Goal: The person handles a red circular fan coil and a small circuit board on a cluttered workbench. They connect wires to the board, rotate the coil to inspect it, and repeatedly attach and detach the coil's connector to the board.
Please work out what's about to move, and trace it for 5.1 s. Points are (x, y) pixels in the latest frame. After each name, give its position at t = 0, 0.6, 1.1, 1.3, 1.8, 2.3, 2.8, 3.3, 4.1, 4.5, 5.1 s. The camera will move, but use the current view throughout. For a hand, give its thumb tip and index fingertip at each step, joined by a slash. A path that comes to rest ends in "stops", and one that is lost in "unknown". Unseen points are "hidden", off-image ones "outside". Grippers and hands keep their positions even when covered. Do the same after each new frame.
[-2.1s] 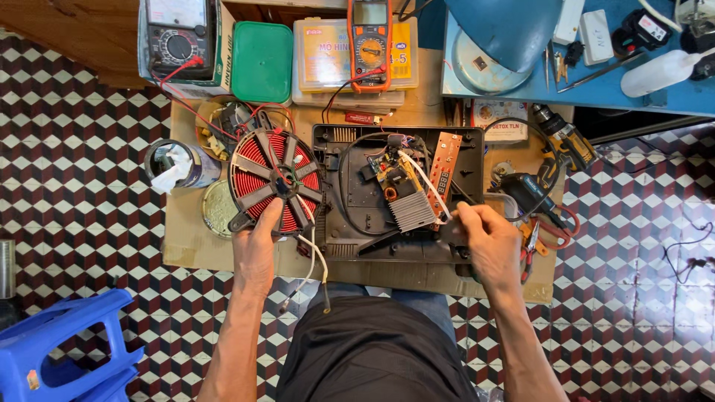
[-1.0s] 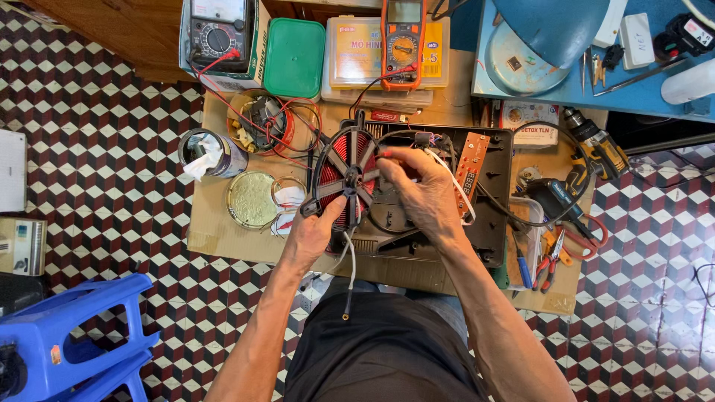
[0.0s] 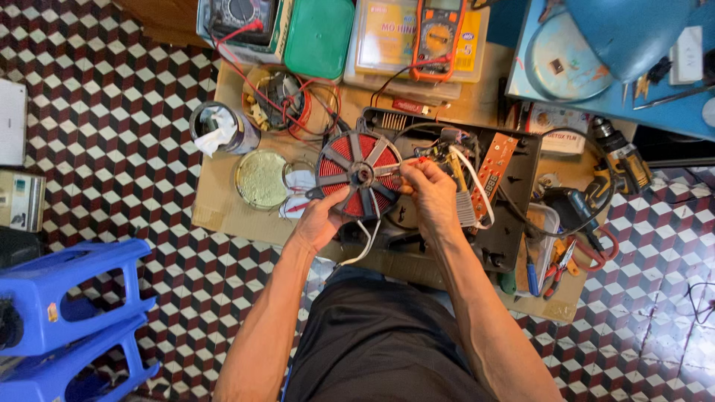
circuit board with silver heatsink: (451, 184) (451, 184) (451, 184) (439, 167) (435, 176) (445, 180) (441, 180) (420, 190) (419, 193) (417, 194) (411, 194)
left hand: (343, 189)/(354, 185) (340, 193)/(350, 192) (386, 188)/(391, 167) (393, 169)/(396, 154) (402, 164)/(404, 156) (401, 164)/(405, 160) (394, 161)/(392, 155) (402, 166)/(398, 163) (401, 168)/(399, 162) (400, 163)/(396, 162) (398, 160)/(389, 169)
right hand: (405, 166)/(402, 166) (415, 165)/(410, 167) (399, 180)/(394, 177) (429, 179)/(431, 174) (434, 165)/(451, 163) (447, 169)/(454, 163) (452, 173)/(455, 158) (430, 187)/(424, 171) (427, 192)/(417, 172) (425, 193)/(416, 174) (421, 195)/(411, 171)

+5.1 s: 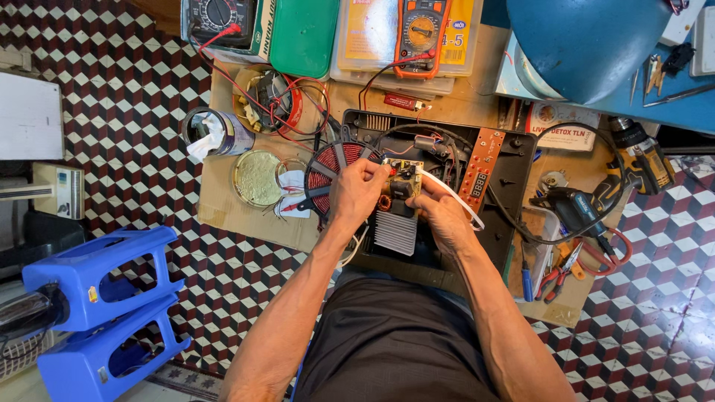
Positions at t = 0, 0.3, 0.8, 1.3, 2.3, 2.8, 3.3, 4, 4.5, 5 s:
circuit board with silver heatsink: (399, 204) (398, 203) (395, 204) (397, 205) (399, 208) (408, 200) (413, 198) (413, 198) (404, 198) (411, 197)
orange display board: (480, 171) (480, 171) (480, 171) (480, 171) (480, 171) (480, 171) (480, 171) (480, 179) (493, 189) (491, 212)
left hand: (386, 167)/(379, 174) (389, 165)/(380, 175) (390, 164)/(382, 171) (390, 167)/(384, 174) (396, 170)/(391, 174) (382, 162)/(384, 167) (372, 169)/(359, 148) (387, 256)/(390, 241) (406, 244)/(386, 227) (399, 231)/(380, 224)
right hand: (412, 203)/(404, 176) (409, 202)/(401, 175) (406, 200)/(400, 176) (411, 198)/(408, 187) (419, 203)/(408, 185) (428, 195)/(425, 179) (529, 223)/(513, 225) (493, 179)/(491, 181) (503, 184)/(505, 185) (499, 195)/(501, 191)

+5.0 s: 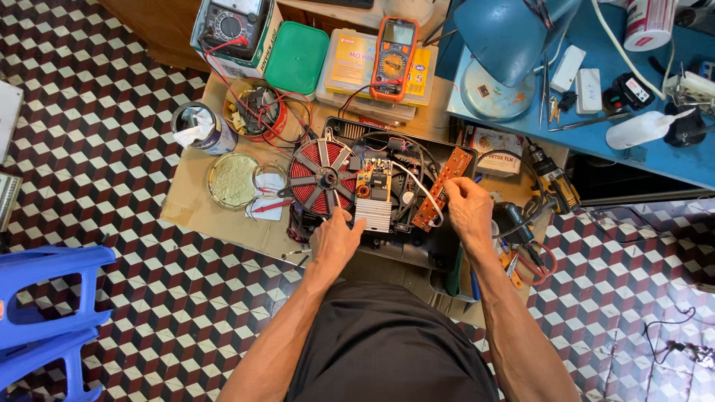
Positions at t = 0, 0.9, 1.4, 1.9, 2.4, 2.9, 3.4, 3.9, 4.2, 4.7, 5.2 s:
orange display board: (442, 188) (443, 171) (447, 166) (455, 163) (460, 165) (455, 157) stops
left hand: (363, 221)/(346, 217) (364, 212)/(364, 213) (359, 210)/(360, 211) (350, 207)/(352, 208) (359, 214)/(363, 219) (366, 155)/(366, 159) (397, 126)/(405, 114) (394, 121)/(411, 107) (398, 124)/(407, 112) (400, 122)/(401, 115) (394, 145)/(392, 141)
right hand: (447, 184)/(447, 185) (426, 175)/(428, 171) (431, 172)/(432, 169) (434, 175)/(433, 172) (444, 181)/(445, 178) (417, 150)/(414, 151) (409, 153)/(408, 151) (408, 153)/(405, 149) (405, 149)/(400, 144) (406, 144)/(403, 134) (400, 141)/(398, 135)

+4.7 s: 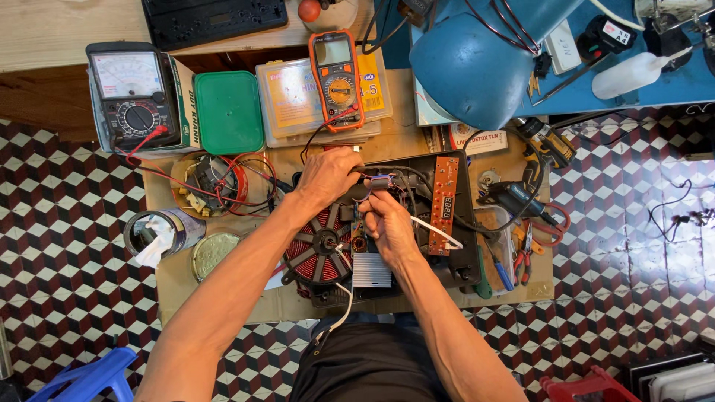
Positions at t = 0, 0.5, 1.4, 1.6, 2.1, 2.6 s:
red circular coil with black spokes: (325, 241) (325, 241) (315, 241) (308, 251) (294, 245) (261, 233)
circuit board with silver heatsink: (370, 246) (370, 246) (360, 245) (357, 248) (354, 242) (353, 244)
left hand: (358, 174)/(357, 166) (360, 193)/(355, 186) (295, 248)/(284, 261) (288, 253)/(282, 270) (290, 258)/(280, 255) (244, 239)/(233, 234)
right hand: (373, 197)/(366, 182) (366, 197)/(362, 188) (390, 210)/(387, 208) (385, 213)/(380, 211) (371, 236)/(367, 228) (378, 235)/(374, 228)

